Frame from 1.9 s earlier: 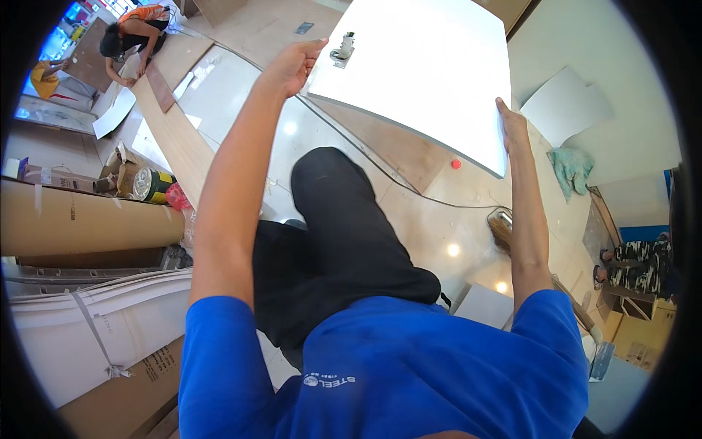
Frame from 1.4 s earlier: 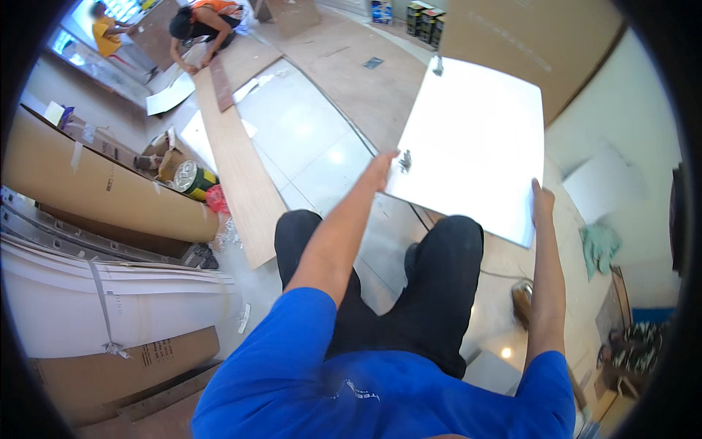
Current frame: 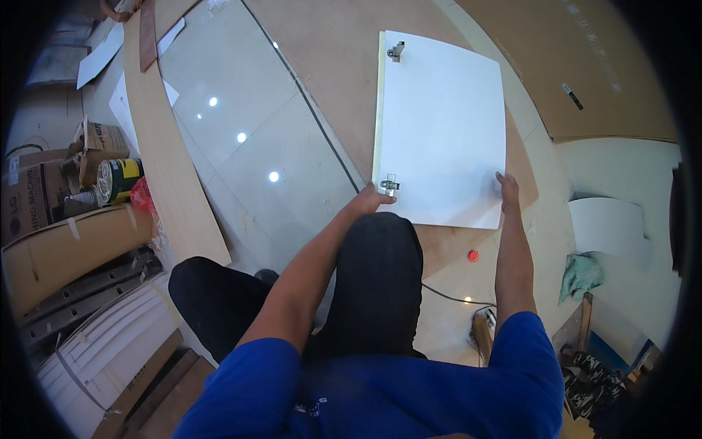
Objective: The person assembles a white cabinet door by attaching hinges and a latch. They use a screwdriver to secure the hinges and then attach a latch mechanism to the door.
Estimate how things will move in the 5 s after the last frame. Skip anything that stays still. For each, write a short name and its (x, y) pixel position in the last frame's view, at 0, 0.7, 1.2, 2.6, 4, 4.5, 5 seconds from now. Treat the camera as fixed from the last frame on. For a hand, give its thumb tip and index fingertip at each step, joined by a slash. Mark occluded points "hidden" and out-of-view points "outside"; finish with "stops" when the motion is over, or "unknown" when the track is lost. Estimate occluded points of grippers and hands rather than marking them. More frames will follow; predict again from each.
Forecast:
red and black utility knife: hidden hidden hidden hidden hidden (340, 325) (299, 308)
left hand: (393, 197)/(384, 188) (237, 165)/(241, 136) (260, 418)/(262, 401) outside (293, 403)/(301, 405) (352, 351)/(342, 346) (329, 311)/(322, 310)
right hand: (496, 172)/(503, 172) (427, 154)/(432, 150) (328, 234)/(335, 219) (433, 427)/(427, 402) outside (555, 183)/(551, 184) (467, 112)/(467, 102)

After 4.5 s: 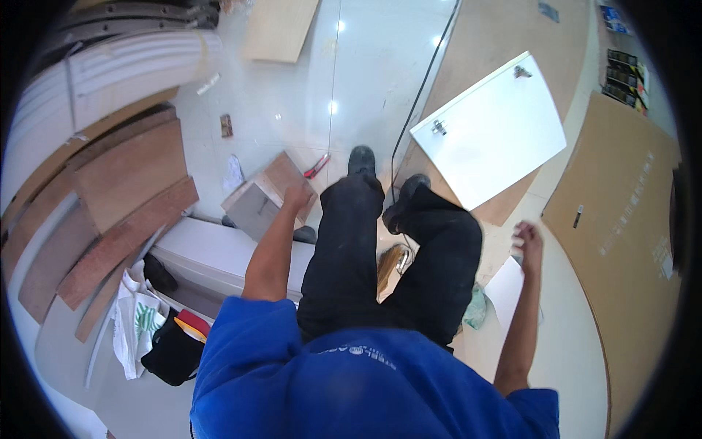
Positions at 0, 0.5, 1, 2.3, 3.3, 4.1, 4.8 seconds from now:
white cabinet door with hinges: (491, 130) (491, 130) (491, 130) (497, 126) (506, 125) stops
red and black utility knife: (317, 167) (312, 131) (306, 75) (430, 93) (458, 90) (526, 62) (533, 60)
left hand: (309, 192)/(304, 183) (310, 152)/(305, 147) (310, 62)/(309, 68) (430, 97)/(432, 87) (455, 90)/(459, 89) (525, 66)/(525, 57) (531, 64)/(529, 58)
right hand: (523, 225)/(520, 224) (521, 139)/(527, 135) (510, 99)/(529, 99) (431, 129)/(433, 122) (490, 100)/(525, 92) (482, 106)/(521, 97) (481, 108)/(519, 98)

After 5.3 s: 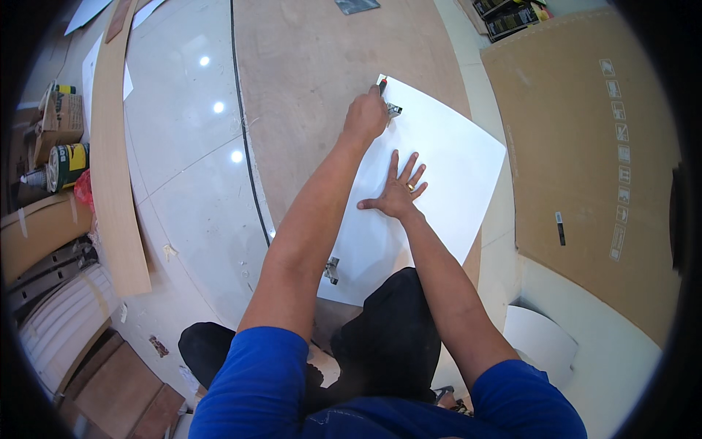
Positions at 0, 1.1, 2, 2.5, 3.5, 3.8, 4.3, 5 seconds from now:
red and black utility knife: (381, 89) (377, 101) (366, 127) (362, 139) (351, 172) (356, 147) (360, 143) (364, 144)
left hand: (381, 101)/(376, 95) (378, 111)/(373, 105) (365, 143)/(359, 129) (361, 158)/(355, 142) (351, 194)/(345, 178) (355, 161)/(350, 148) (361, 160)/(354, 148) (366, 165)/(356, 145)

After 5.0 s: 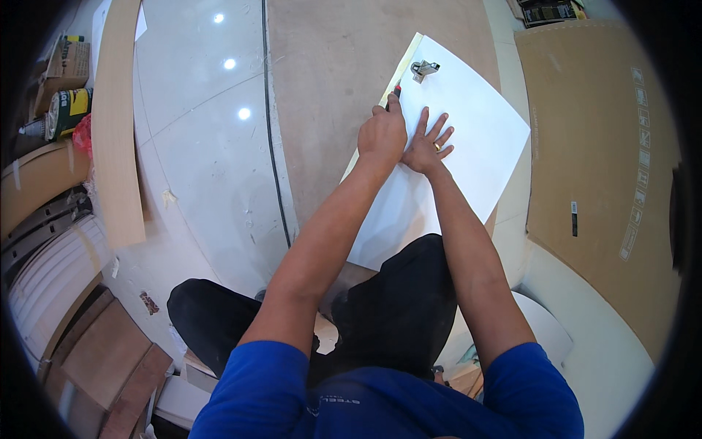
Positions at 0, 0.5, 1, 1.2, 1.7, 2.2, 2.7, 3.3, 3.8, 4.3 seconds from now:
red and black utility knife: (394, 98) (392, 99) (392, 96) (390, 98) (385, 114) (375, 132) (366, 150) (354, 174) (354, 171) (351, 178)
left hand: (394, 118)/(384, 97) (391, 119)/(382, 100) (391, 115)/(384, 101) (388, 120)/(381, 103) (382, 135)/(375, 117) (374, 155)/(367, 136) (364, 174)/(357, 156) (352, 195)/(345, 179) (353, 186)/(346, 180) (348, 194)/(341, 188)

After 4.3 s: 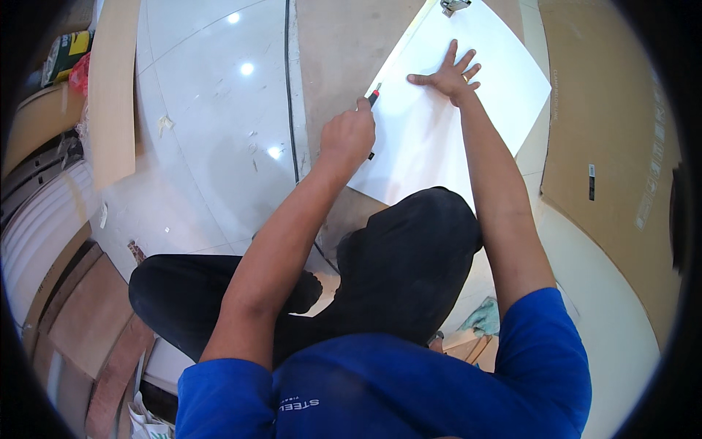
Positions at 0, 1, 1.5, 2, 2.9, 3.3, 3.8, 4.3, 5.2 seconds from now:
red and black utility knife: (372, 101) (368, 107) (365, 116) (364, 118) (347, 149) (341, 160) (332, 177) (322, 195) (421, 2)
left hand: (368, 116)/(360, 112) (367, 122)/(357, 120) (363, 135)/(353, 126) (362, 138)/(353, 129) (342, 171)/(335, 159) (336, 181)/(328, 169) (331, 195)/(322, 188) (323, 210)/(313, 204) (420, 8)/(409, 8)

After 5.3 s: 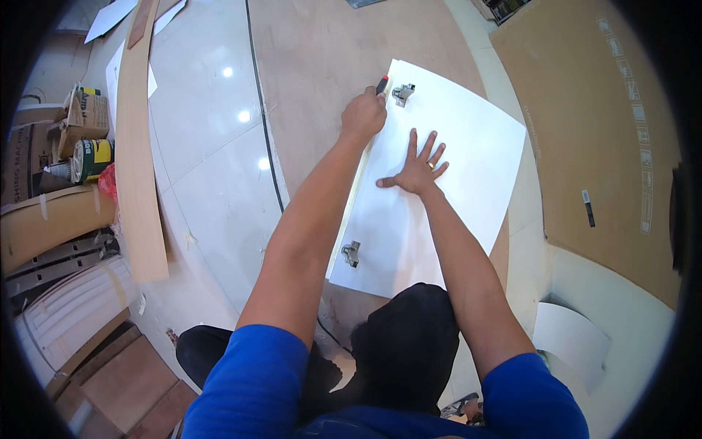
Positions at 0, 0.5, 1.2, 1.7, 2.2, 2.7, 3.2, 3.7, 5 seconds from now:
red and black utility knife: (381, 88) (392, 75) (395, 72) (396, 73) (394, 73) (395, 72) (393, 80) (394, 80) (382, 122)
left hand: (382, 95)/(375, 96) (393, 84)/(386, 86) (397, 83)/(390, 84) (397, 88)/(391, 86) (395, 87)/(388, 86) (396, 85)/(390, 86) (393, 95)/(388, 96) (396, 96)/(389, 95) (382, 138)/(374, 139)

